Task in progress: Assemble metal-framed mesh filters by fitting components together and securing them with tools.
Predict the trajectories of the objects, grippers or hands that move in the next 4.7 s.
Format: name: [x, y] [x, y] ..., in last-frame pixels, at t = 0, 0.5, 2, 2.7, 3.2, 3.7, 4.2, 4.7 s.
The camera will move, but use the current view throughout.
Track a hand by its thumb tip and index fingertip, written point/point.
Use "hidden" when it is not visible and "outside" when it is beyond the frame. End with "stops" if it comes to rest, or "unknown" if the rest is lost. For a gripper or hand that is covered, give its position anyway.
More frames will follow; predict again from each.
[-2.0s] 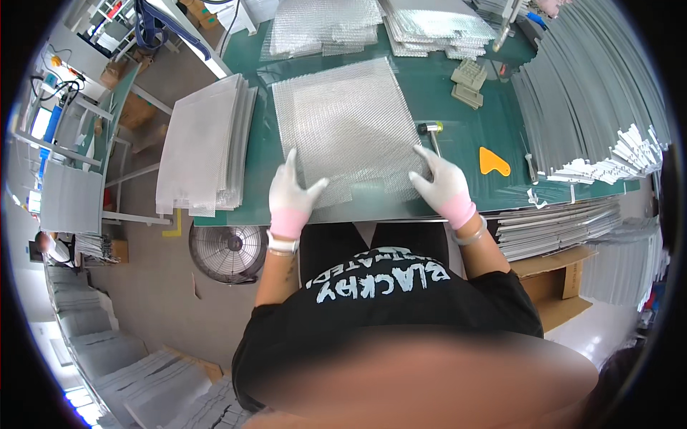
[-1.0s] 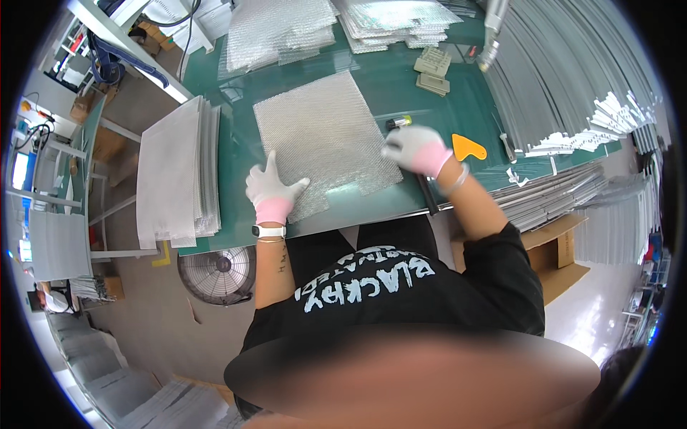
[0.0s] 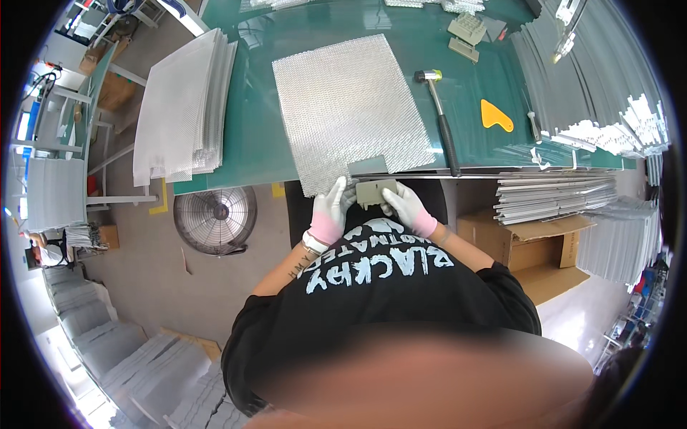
silver mesh sheet: [349, 109] [349, 118] [344, 120] [350, 118] [369, 120] [373, 139] [358, 108] [368, 136]
gray-green plastic latch: [375, 192] [371, 192] [366, 202] [363, 191] [411, 188] [412, 197] [374, 163] [403, 190]
left hand: [341, 180]/[354, 178] [343, 190]/[355, 190] [348, 204]/[356, 201] [351, 210]/[363, 195] [402, 164]/[407, 128] [407, 182]/[412, 151] [373, 144]/[386, 124] [387, 177]/[398, 153]
right hand: [383, 190]/[376, 192] [377, 190]/[373, 199] [381, 183]/[378, 188] [378, 184]/[370, 181] [424, 178]/[408, 179] [417, 178]/[412, 175] [399, 192]/[389, 180] [392, 185]/[389, 185]

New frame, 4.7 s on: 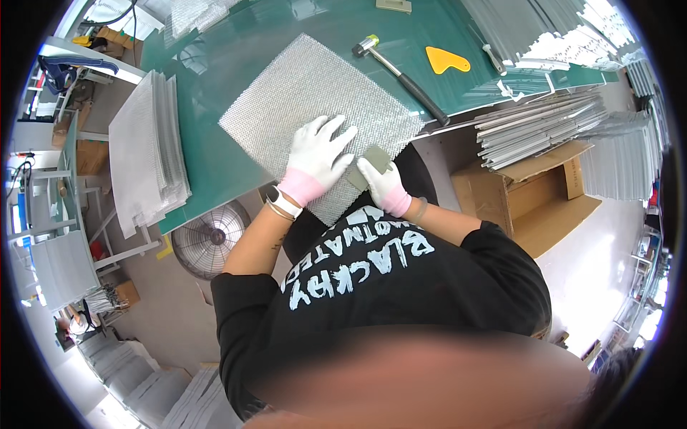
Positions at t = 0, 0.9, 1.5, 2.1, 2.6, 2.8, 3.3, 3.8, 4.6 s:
silver mesh sheet: [317, 121] [286, 78] [286, 78] [286, 78] [281, 82] [263, 65] [260, 61] [246, 78] [250, 80]
gray-green plastic latch: [370, 165] [297, 122] [297, 122] [297, 122] [275, 139] [263, 108] [264, 103] [263, 111] [282, 119]
bendable metal frame strip: [451, 128] [413, 138] [332, 212] [367, 263] [373, 246] [387, 239] [402, 220] [396, 229] [362, 256]
left hand: [349, 156]/[353, 129] [341, 177]/[350, 165] [184, 240]/[223, 229] [278, 215]/[240, 207] [317, 129]/[332, 128] [309, 86]/[315, 81] [312, 77]/[315, 72] [306, 74]/[310, 67] [227, 160]/[215, 131]
right hand: [359, 163]/[357, 163] [417, 136]/[415, 137] [538, 130]/[534, 140] [370, 26]/[364, 34] [375, 140]/[371, 110] [368, 138]/[359, 112] [370, 141]/[360, 116] [360, 121]/[350, 99] [338, 73]/[332, 70]

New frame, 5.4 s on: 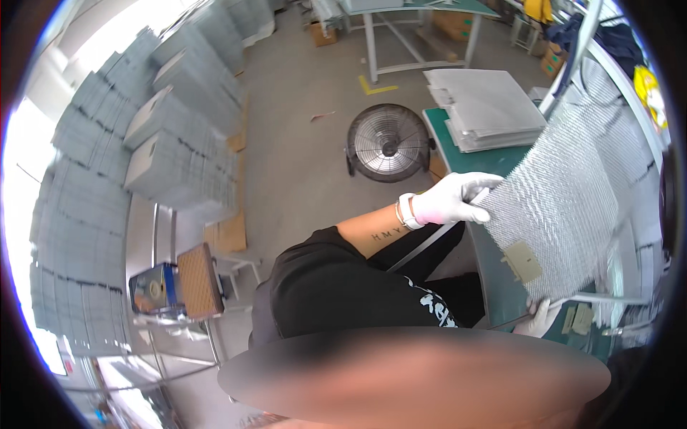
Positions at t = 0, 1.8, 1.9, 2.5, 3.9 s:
silver mesh sheet: [558, 198] [654, 212] [654, 213] [641, 206] [562, 242]
gray-green plastic latch: [523, 261] [587, 257] [587, 256] [579, 240] [538, 258]
bendable metal frame strip: [413, 255] [507, 263] [508, 261] [524, 253] [526, 260]
left hand: [487, 221]/[501, 182] [560, 171]/[568, 161] [560, 172]/[568, 162] [551, 171]/[563, 154] [530, 185]/[544, 175]
right hand: [546, 301]/[558, 290] [594, 332]/[581, 345] [595, 330]/[582, 345] [587, 303]/[579, 320] [567, 304]/[578, 297]

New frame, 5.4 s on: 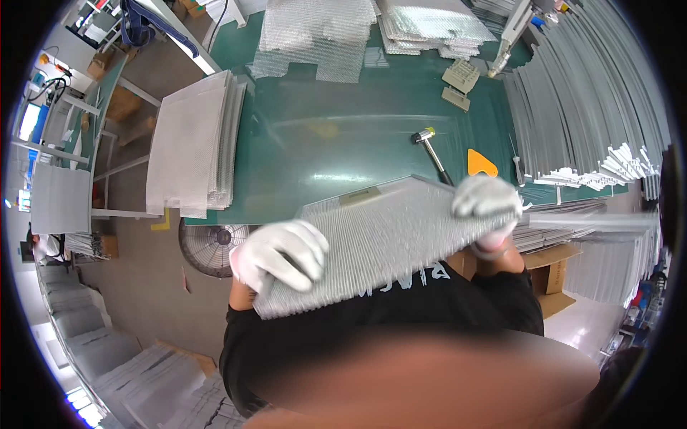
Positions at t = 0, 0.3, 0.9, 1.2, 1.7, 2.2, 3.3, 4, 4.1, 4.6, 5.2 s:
silver mesh sheet: [376, 236] [386, 258] [362, 160] [357, 138] [366, 157] [390, 256] [367, 203] [350, 157] [347, 156] [349, 159] [340, 175]
gray-green plastic latch: [360, 196] [372, 194] [363, 188] [358, 185] [359, 189] [360, 194] hidden [352, 199] [351, 200] [349, 207] [348, 207]
bendable metal frame strip: [360, 191] [372, 186] [370, 189] [357, 191] [524, 107] [362, 186] [528, 156] [352, 204] [351, 206] [349, 212] [348, 213]
left hand: [272, 303]/[303, 284] [350, 226]/[359, 197] [264, 184]/[266, 181] [260, 162]/[252, 152] [277, 185]/[271, 174] [326, 241]/[340, 213] [297, 252]/[285, 236] [247, 153]/[240, 154] [248, 152]/[240, 154] [256, 152]/[250, 149] [255, 162]/[250, 150]
right hand: [487, 221]/[476, 213] [485, 255]/[474, 240] [437, 142]/[457, 114] [382, 179]/[435, 139] [477, 114]/[469, 110] [487, 258]/[482, 236] [485, 154]/[472, 138] [452, 120]/[529, 82] [453, 117]/[508, 63] [474, 122]/[446, 88] [427, 139]/[383, 126]

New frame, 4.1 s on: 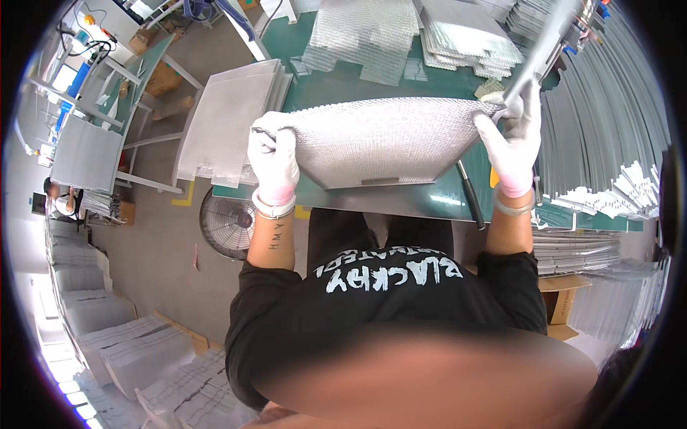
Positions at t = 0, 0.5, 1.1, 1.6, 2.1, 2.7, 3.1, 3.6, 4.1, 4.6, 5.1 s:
silver mesh sheet: [381, 139] [383, 143] [374, 154] [393, 217] [368, 152] [357, 144] [356, 137] [342, 130] [334, 137] [335, 138] [345, 101]
gray-green plastic latch: [380, 180] [378, 187] [378, 183] [375, 164] [371, 164] [366, 163] [362, 162] [348, 165] [341, 168] [343, 166] [316, 145]
bendable metal frame strip: [380, 186] [378, 191] [378, 189] [373, 161] [363, 160] [357, 155] [363, 167] [348, 169] [342, 173] [342, 171] [342, 106]
black-handled mallet: [468, 188] [468, 188] [468, 188] [468, 188] [468, 188] [468, 188] [468, 188] [468, 188] [468, 188] [468, 188] [462, 171]
left hand: [289, 128]/[283, 128] [297, 130]/[293, 124] [295, 137]/[293, 126] [318, 274]/[320, 262] [315, 171]/[315, 171] [302, 145]/[301, 134] [300, 123]/[243, 111] [284, 111]/[247, 98] [265, 124]/[247, 112] [276, 120]/[254, 109] [275, 66]/[270, 44]
right hand: [477, 117]/[525, 72] [495, 122]/[471, 88] [453, 125]/[417, 109] [465, 265]/[451, 256] [461, 157]/[426, 143] [450, 127]/[408, 109] [438, 117]/[396, 97] [425, 109]/[381, 86] [409, 110]/[361, 93] [404, 109]/[363, 89] [466, 183]/[477, 159]

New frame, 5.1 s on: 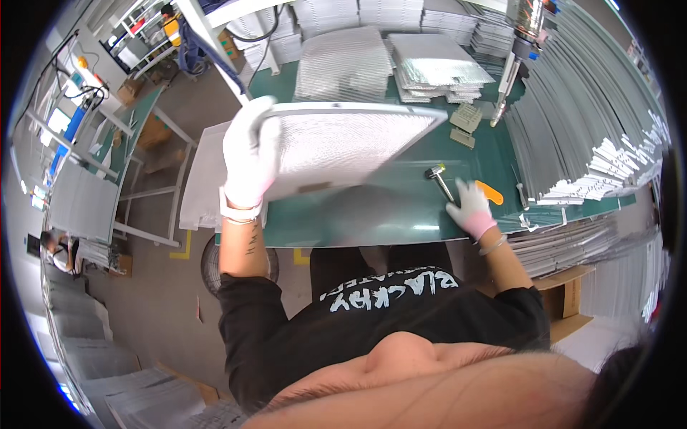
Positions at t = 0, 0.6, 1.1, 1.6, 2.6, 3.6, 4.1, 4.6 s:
silver mesh sheet: [335, 145] [340, 152] [338, 150] [369, 144] [371, 134] [364, 142] stops
gray-green plastic latch: [315, 187] [288, 154] [287, 153] [322, 128] [322, 121] [315, 129] stops
bendable metal frame strip: [333, 150] [340, 152] [338, 150] [369, 144] [371, 134] [364, 142] stops
black-handled mallet: [448, 193] [517, 153] [509, 126] [464, 196] stops
auto-feed electric screwdriver: [524, 38] [524, 38] [524, 38] [524, 38] [521, 76] [513, 85] [480, 66] [465, 65]
left hand: [272, 119]/[266, 99] [429, 145]/[421, 99] [426, 134]/[412, 90] [454, 169]/[456, 133] [467, 147]/[453, 148] [462, 160]/[448, 158] [459, 158]/[453, 151] [456, 155]/[457, 149]
right hand: [453, 204]/[459, 180] [529, 198]/[527, 156] [520, 159]/[516, 119] [477, 175]/[484, 147] outside unknown

